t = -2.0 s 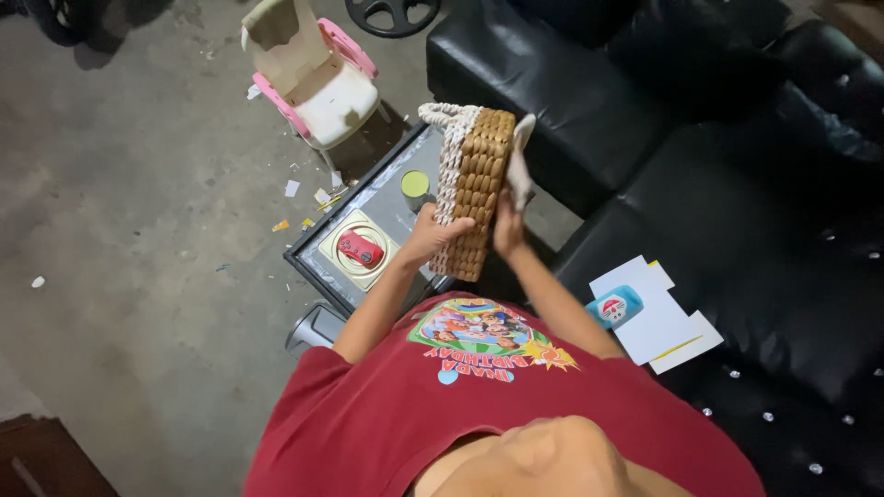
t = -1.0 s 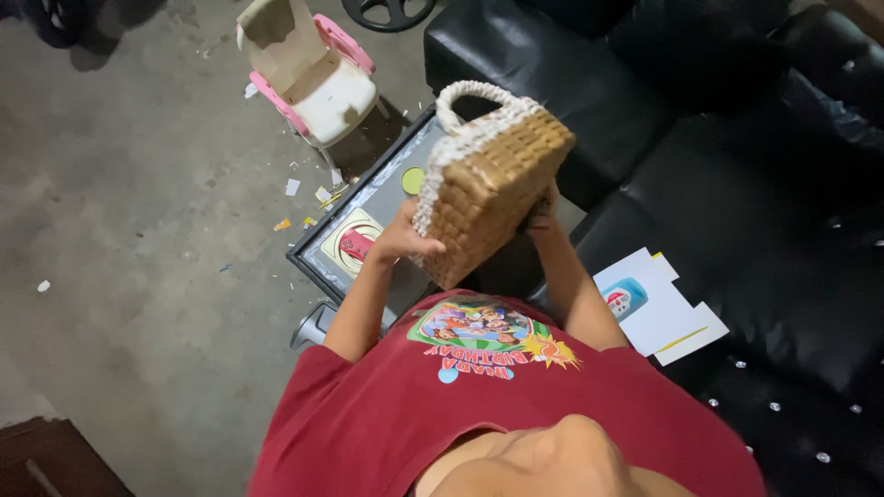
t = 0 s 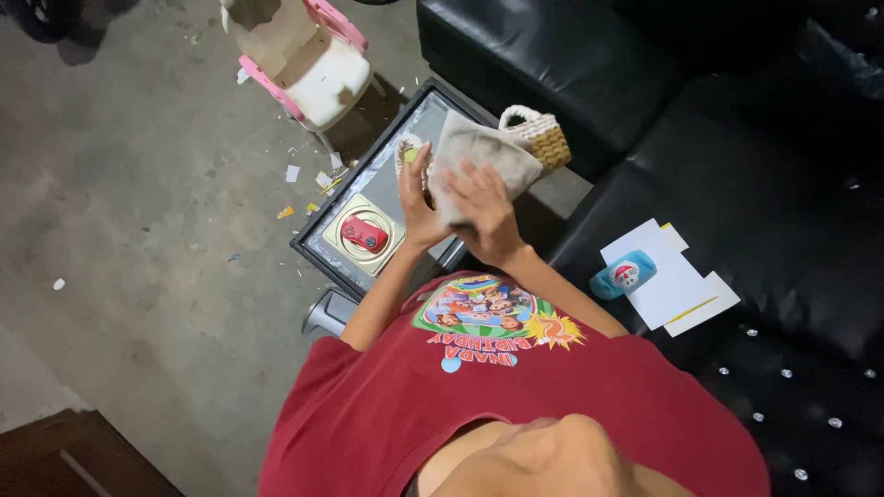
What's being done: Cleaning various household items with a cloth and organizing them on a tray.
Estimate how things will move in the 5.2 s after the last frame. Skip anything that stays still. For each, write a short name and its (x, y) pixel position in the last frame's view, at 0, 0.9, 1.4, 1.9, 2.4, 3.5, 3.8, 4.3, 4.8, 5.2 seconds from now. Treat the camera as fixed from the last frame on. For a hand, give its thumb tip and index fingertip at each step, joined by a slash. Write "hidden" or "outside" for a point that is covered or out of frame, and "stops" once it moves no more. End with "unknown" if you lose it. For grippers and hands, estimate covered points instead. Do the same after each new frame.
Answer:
woven basket with white handles: (504, 155) (466, 176) (477, 180) (462, 187) (471, 181) (456, 179) (453, 189) (466, 141) (445, 163) (472, 169)
beige cloth with checkered patch: (481, 163) (569, 129) (585, 121) (503, 166) (543, 165) (554, 160) (549, 150) (473, 195) (496, 168) (439, 193)
left hand: (468, 202)/(427, 152) (447, 229)/(396, 180) (438, 224)/(383, 162) (483, 215)/(451, 176) (464, 231)/(427, 176) (432, 232)/(386, 163) (413, 209)/(391, 148) (444, 192)/(435, 182) (381, 180)/(366, 158) (411, 185)/(394, 162)
right hand: (456, 208)/(459, 169) (571, 139)/(542, 121) (575, 121)/(566, 111) (491, 175)/(486, 161) (540, 166)/(541, 135) (516, 184)/(527, 159) (530, 173)/(534, 145) (452, 188)/(451, 176) (486, 172)/(489, 161) (441, 197)/(426, 173)

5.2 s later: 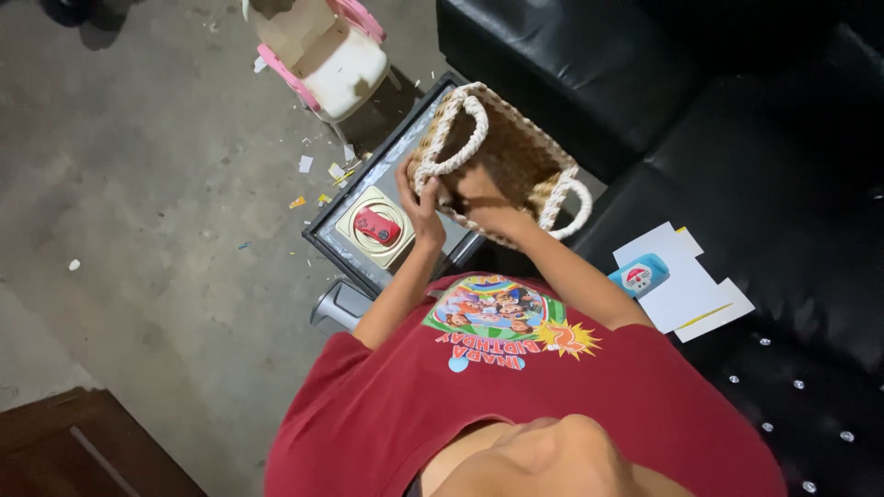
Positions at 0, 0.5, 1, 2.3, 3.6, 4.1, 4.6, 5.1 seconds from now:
woven basket with white handles: (495, 163) (468, 160) (480, 179) (481, 159) (477, 163) (453, 171) (492, 183) (488, 181)
beige cloth with checkered patch: (459, 186) (485, 172) hidden (456, 206) (467, 207) (488, 228) (472, 151) (461, 141)
left hand: (433, 178)/(415, 153) (394, 174)/(386, 156) (426, 178)/(407, 147) (403, 166)/(393, 146) (469, 184)/(441, 158) (415, 182)/(411, 167) (443, 180)/(447, 163) (437, 170)/(442, 156)
right hand: (460, 191)/(447, 166) (509, 186)/(488, 172) (497, 166)/(493, 155) (450, 242)/(465, 214) (453, 228)/(451, 197) (509, 234)/(490, 223) (483, 186)/(467, 177) (470, 160)/(456, 149)

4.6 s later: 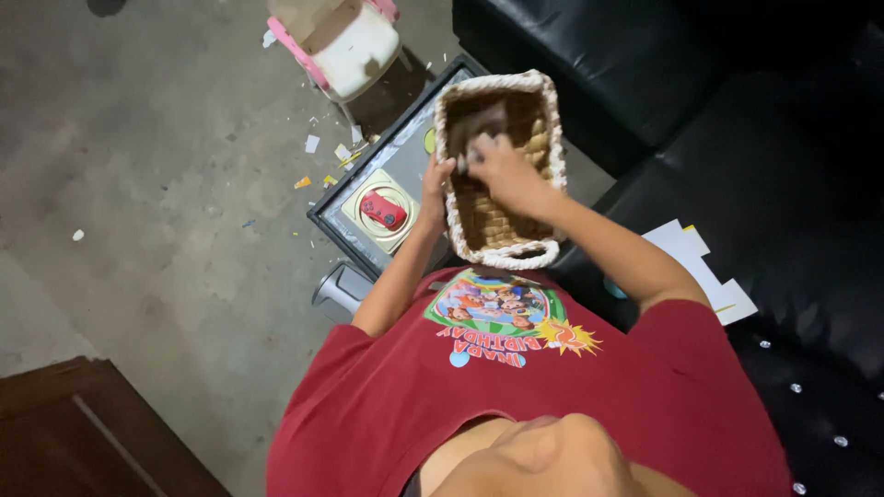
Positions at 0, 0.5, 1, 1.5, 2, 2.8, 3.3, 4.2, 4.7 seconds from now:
woven basket with white handles: (500, 168) (495, 166) (481, 163) (471, 167) (453, 162) (419, 170) (362, 159) (487, 134) (521, 104)
beige cloth with checkered patch: (481, 134) (471, 123) (503, 152) (487, 226) (484, 219) (484, 206) (518, 197) (556, 149) (572, 107)
left hand: (450, 162)/(455, 146) (445, 152)/(450, 138) (439, 158)/(437, 146) (421, 161)/(421, 152) (424, 167)/(397, 145) (392, 176)/(373, 159) (323, 177)/(311, 163) (451, 149)/(438, 140) (523, 148)/(495, 132)
right hand: (491, 171)/(475, 161) (479, 143)/(465, 132) (505, 169)/(506, 163) (505, 226)/(492, 210) (506, 226)/(492, 206) (502, 233)/(486, 220) (522, 188)/(521, 182) (536, 152)/(549, 151) (559, 115)/(564, 110)

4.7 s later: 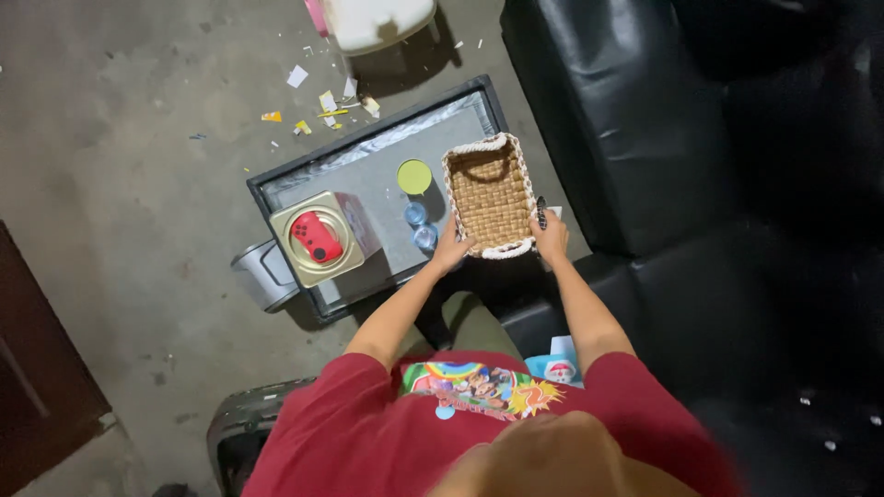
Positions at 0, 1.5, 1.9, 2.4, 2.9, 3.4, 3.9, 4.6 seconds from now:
woven basket with white handles: (490, 196) (454, 180) stops
beige cloth with checkered patch: (547, 214) (397, 245) (390, 247) (400, 239) (392, 240) (393, 253) (401, 249) (406, 222)
jar with lime green lid: (414, 178) (414, 178) (383, 176) (439, 171) (435, 164) (453, 157) stops
small clear blue bottle: (416, 215) (416, 215) (416, 215) (416, 215) (416, 215) (410, 221) (452, 204) (480, 193)
left hand: (476, 238)/(457, 203) (379, 243)/(372, 233) (376, 246)/(368, 236) (386, 236)/(378, 227) (379, 238)/(370, 229) (382, 253)/(374, 241) (390, 248)/(382, 235) (399, 223)/(387, 211)
right hand: (529, 217)/(538, 211) (390, 179)/(403, 148) (380, 195)/(378, 155) (433, 189)/(438, 148) (437, 185)/(424, 145) (390, 234)/(381, 205) (436, 208)/(447, 193) (471, 197)/(479, 172)

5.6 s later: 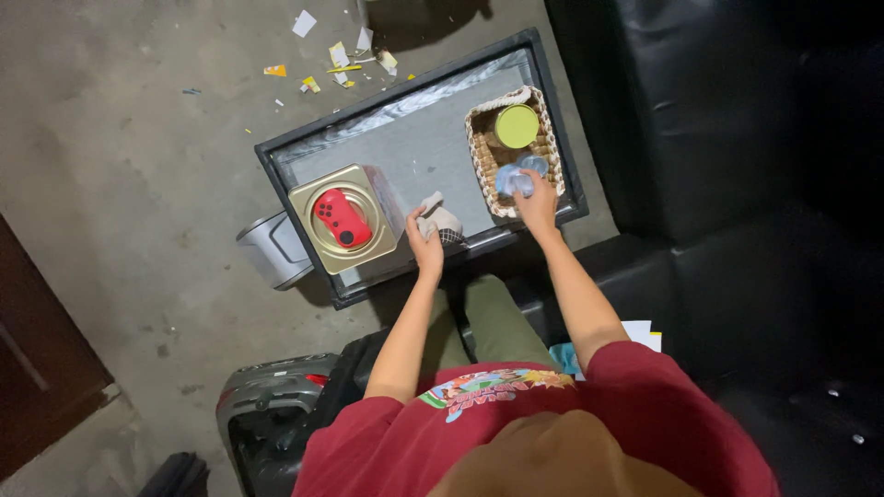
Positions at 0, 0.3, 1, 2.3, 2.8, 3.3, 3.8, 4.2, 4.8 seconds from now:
woven basket with white handles: (514, 155) (514, 155) (514, 155) (514, 155) (524, 159) (487, 173) (461, 183) stops
beige cloth with checkered patch: (441, 220) (446, 223) (433, 243) (450, 244) (439, 227) (424, 231) (426, 237) (444, 256) (442, 270)
small clear blue bottle: (533, 167) (533, 167) (533, 167) (533, 167) (533, 167) (533, 167) (533, 167) (470, 195) (475, 190)
small blue bottle with clear cap: (514, 181) (498, 184) (496, 196) (496, 196) (496, 196) (496, 196) (496, 196) (496, 196) (447, 211)
left hand: (433, 224)/(421, 205) (438, 227)/(427, 209) (429, 245)/(416, 226) (446, 247)/(438, 227) (435, 236)/(426, 214) (419, 238)/(408, 217) (421, 249)/(417, 228) (431, 275)/(438, 248) (436, 277)/(437, 257)
right hand: (515, 190)/(522, 169) (501, 192)/(502, 173) (426, 202)/(414, 187) (525, 196)/(528, 195) (495, 191)/(493, 181) (458, 206)/(453, 198) (445, 228)/(433, 208) (477, 206)/(478, 177) (462, 224)/(448, 201)

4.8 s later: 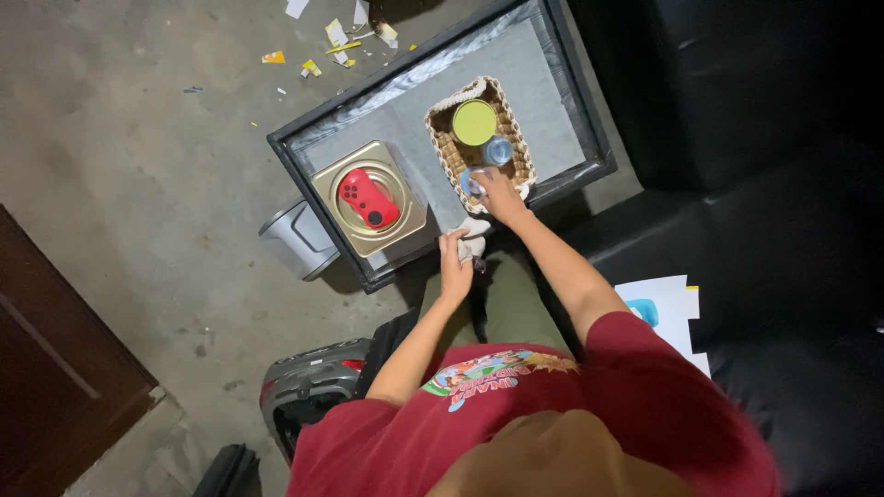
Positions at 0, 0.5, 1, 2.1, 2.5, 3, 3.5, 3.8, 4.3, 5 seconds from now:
beige cloth with checkered patch: (472, 242) (461, 238) (455, 245) (462, 247) (438, 252) (442, 254) (443, 255) (445, 249) (461, 227) (476, 212)
left hand: (467, 249)/(466, 228) (457, 246)/(454, 226) (451, 249)/(445, 229) (456, 249)/(451, 230) (434, 263)/(423, 240) (436, 265)/(422, 242) (439, 258)/(429, 238) (438, 255)/(430, 233) (455, 228)/(449, 207) (468, 206)/(460, 175)
right hand: (486, 193)/(471, 171) (502, 161)/(503, 149) (534, 164)/(531, 152) (523, 164)/(531, 150) (436, 219)/(419, 206) (433, 220)/(433, 208) (439, 213)/(439, 207) (439, 203)/(438, 197) (489, 189)/(489, 181) (515, 148)/(522, 124)

